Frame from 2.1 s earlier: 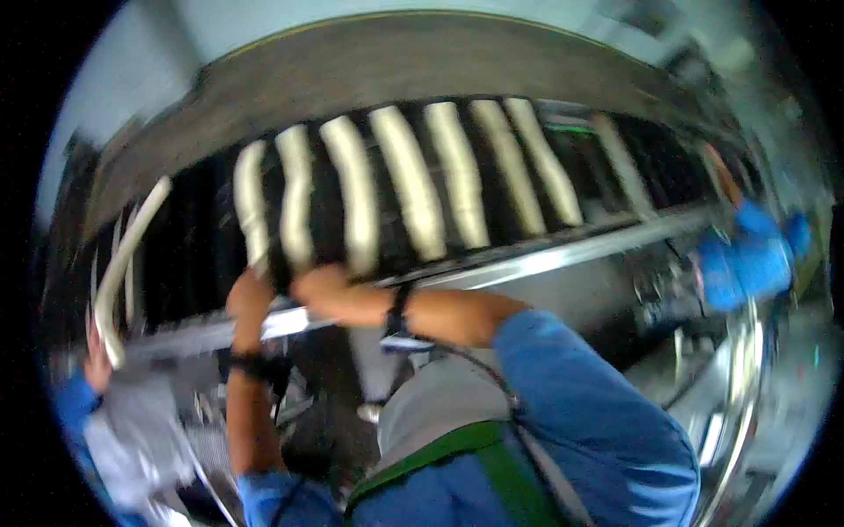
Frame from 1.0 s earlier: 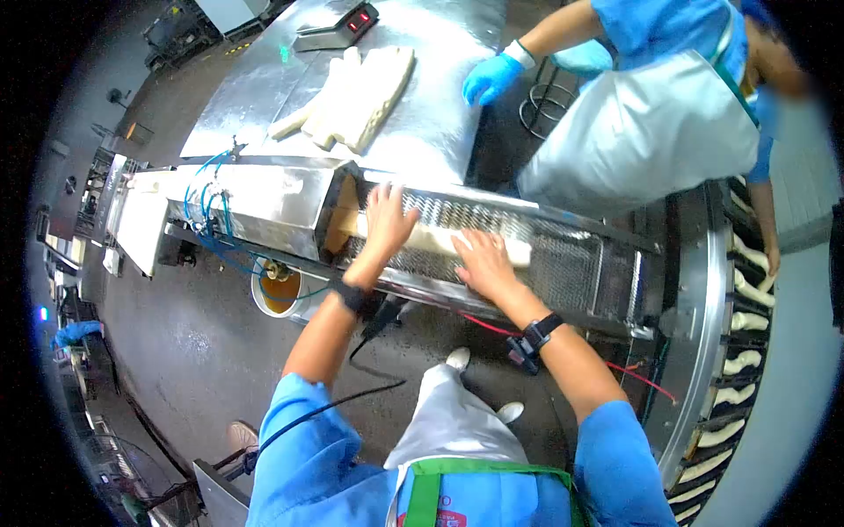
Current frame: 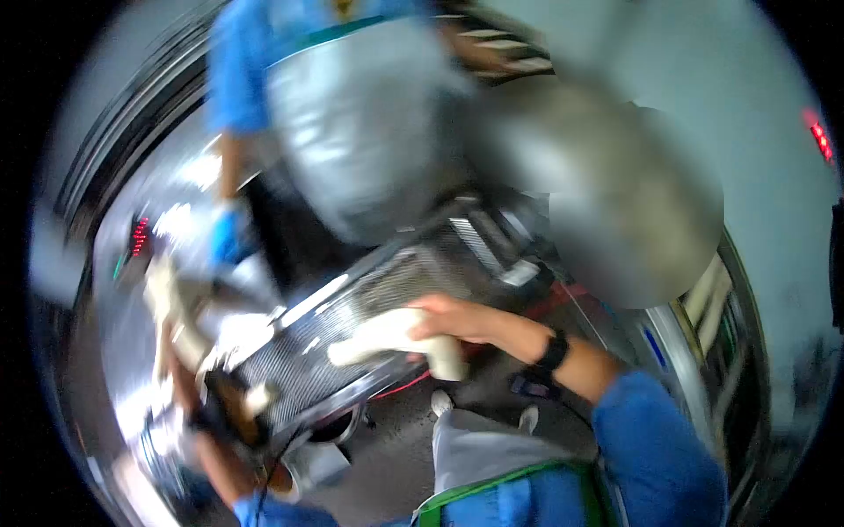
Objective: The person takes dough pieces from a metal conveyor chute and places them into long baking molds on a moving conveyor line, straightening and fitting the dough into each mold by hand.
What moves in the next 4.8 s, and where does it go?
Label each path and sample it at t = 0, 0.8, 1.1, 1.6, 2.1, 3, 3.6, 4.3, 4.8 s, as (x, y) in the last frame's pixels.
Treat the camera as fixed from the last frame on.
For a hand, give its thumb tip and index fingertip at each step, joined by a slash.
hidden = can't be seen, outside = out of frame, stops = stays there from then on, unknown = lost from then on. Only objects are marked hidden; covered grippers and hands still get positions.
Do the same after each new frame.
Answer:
long dough piece: (396, 332) (778, 353) (755, 380) (706, 329) (706, 329) (706, 329) (706, 329) (712, 294) (731, 293)
long dough piece: (178, 323) (811, 278) (817, 300) (802, 363) (786, 331) (739, 305) (722, 291) (713, 273) (713, 273)
long dough piece: (185, 323) (804, 259) (813, 305) (801, 367) (793, 360) (731, 314) stops
left hand: (194, 338)/(188, 322) (793, 291)/(788, 275) (820, 292)/(817, 282) (797, 357)/(791, 349) (772, 328)/(770, 322) (695, 332)/(702, 322) (703, 326)/(707, 316) (703, 328)/(702, 326) (698, 332)/(699, 325)
right hand: (414, 339)/(398, 329) (795, 356)/(791, 345) (759, 381)/(753, 381) (799, 344)/(793, 337) (783, 360)/(779, 350) (745, 314)/(748, 299) (723, 269)/(721, 262) (712, 277)/(708, 269) (717, 344)/(719, 335)

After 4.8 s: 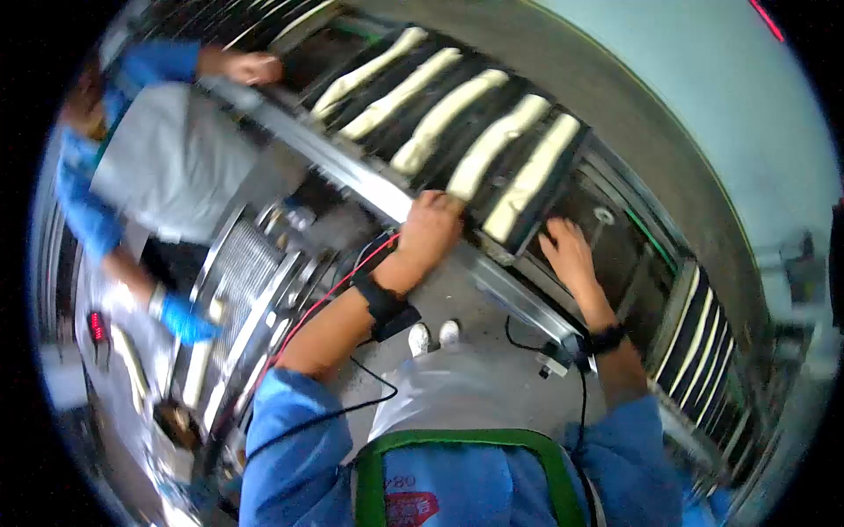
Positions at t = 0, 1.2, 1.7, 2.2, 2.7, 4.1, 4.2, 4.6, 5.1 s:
long dough piece: (497, 142) (451, 250) (451, 250) (451, 250) (451, 250) hidden hidden hidden hidden
long dough piece: hidden (223, 387) (237, 377) (241, 429) (339, 437) (628, 468) (632, 464) (644, 478) (690, 511)
long dough piece: hidden hidden hidden hidden hidden (247, 503) outside outside outside
left hand: (458, 224)/(458, 211) (219, 419)/(208, 411) (232, 419)/(220, 410) (241, 475)/(231, 453) (328, 519)/(312, 512) (226, 491)/(219, 476) (230, 509)/(223, 492) outside outside
right hand: (542, 238)/(549, 221) (440, 359)/(450, 342) (459, 383)/(467, 367) (415, 432)/(414, 418) (321, 510)/(308, 479) outside/(628, 511) (640, 526)/(636, 509) outside/(648, 522) outside/(703, 516)

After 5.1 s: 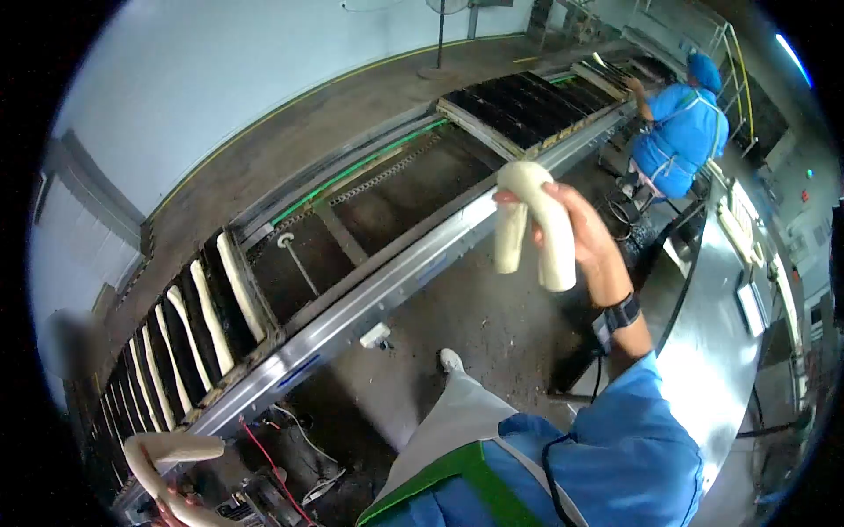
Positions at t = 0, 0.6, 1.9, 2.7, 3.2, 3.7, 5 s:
long dough piece: (535, 204) (462, 132) (278, 256) stops
long dough piece: (148, 464) (220, 224) (414, 157) (386, 170) (339, 197) (313, 227) (313, 227)
long dough piece: hidden hidden hidden outside outside outside (336, 193)
left hand: (149, 487)/(145, 468) (226, 202)/(226, 202) (362, 239)/(363, 241) outside outside outside (275, 507)/(267, 498)
right hand: (545, 185)/(511, 186) (473, 123)/(477, 121) (446, 194)/(455, 191) (420, 213)/(426, 206) (370, 248)/(377, 238) (285, 486)/(290, 484) (367, 227)/(360, 211)

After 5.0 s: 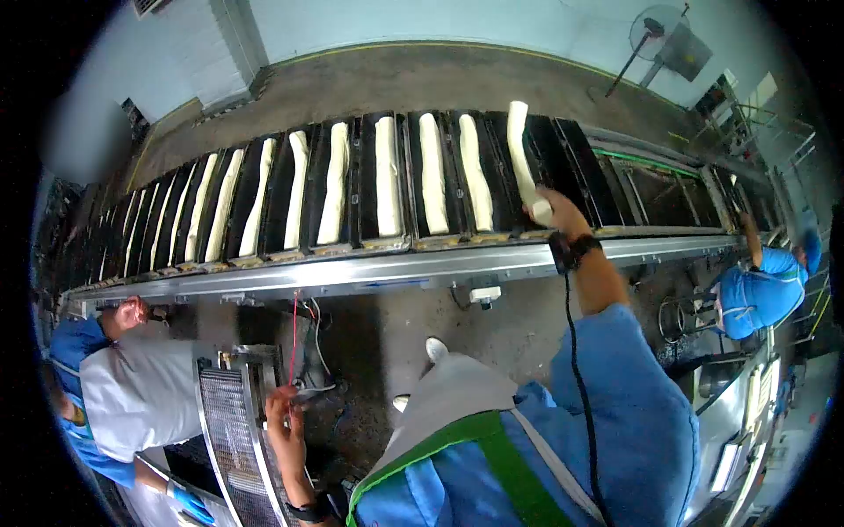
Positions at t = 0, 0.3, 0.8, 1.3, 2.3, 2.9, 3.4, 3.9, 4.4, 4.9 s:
long dough piece: (522, 161) (517, 175) (501, 156) (481, 163) (384, 182) stops
long dough piece: hidden hidden outside outside (428, 149) (449, 162) (401, 194) (347, 217) stops
long dough piece: hidden hidden hidden hidden hidden (328, 479) (312, 492) (305, 496) (298, 475) (295, 452)
left hand: (295, 410)/(293, 398) (311, 395)/(309, 383) (296, 434)/(285, 424) (266, 514)/(254, 515) (352, 294)/(361, 260) (349, 326)/(347, 305) (309, 487)/(283, 489) (315, 520)/(308, 523) (319, 521)/(302, 519) (316, 500)/(304, 502)
right hand: (532, 207)/(532, 189) (538, 221)/(534, 206) (517, 223)/(517, 206) (487, 207)/(489, 190) (418, 139)/(422, 76) (432, 197)/(438, 173) (417, 212)/(414, 184) (393, 308)/(384, 301) (408, 293)/(403, 286) (358, 194)/(347, 190)

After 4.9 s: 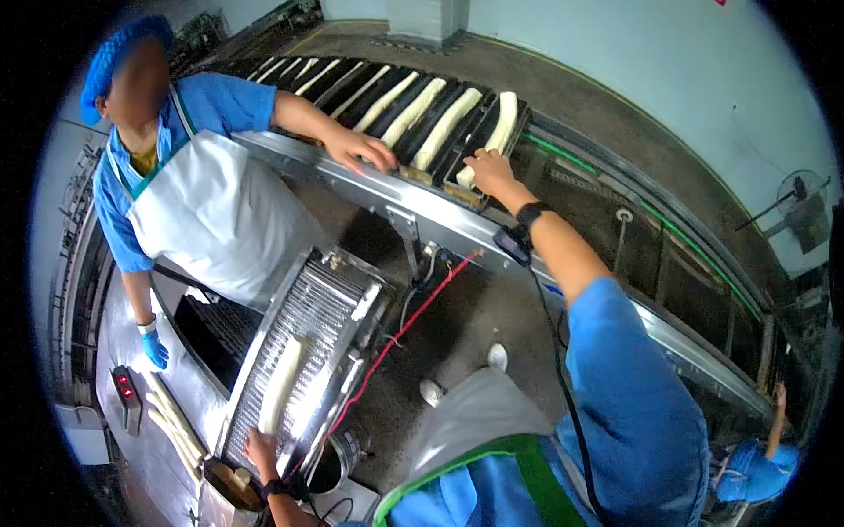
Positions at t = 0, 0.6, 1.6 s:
long dough piece: (280, 385) (299, 351) (460, 305)
left hand: (269, 438)/(257, 433) (285, 414)/(267, 400) (388, 304)/(378, 259)
right hand: (481, 175)/(471, 166) (424, 205)/(420, 203) (446, 324)/(459, 268)

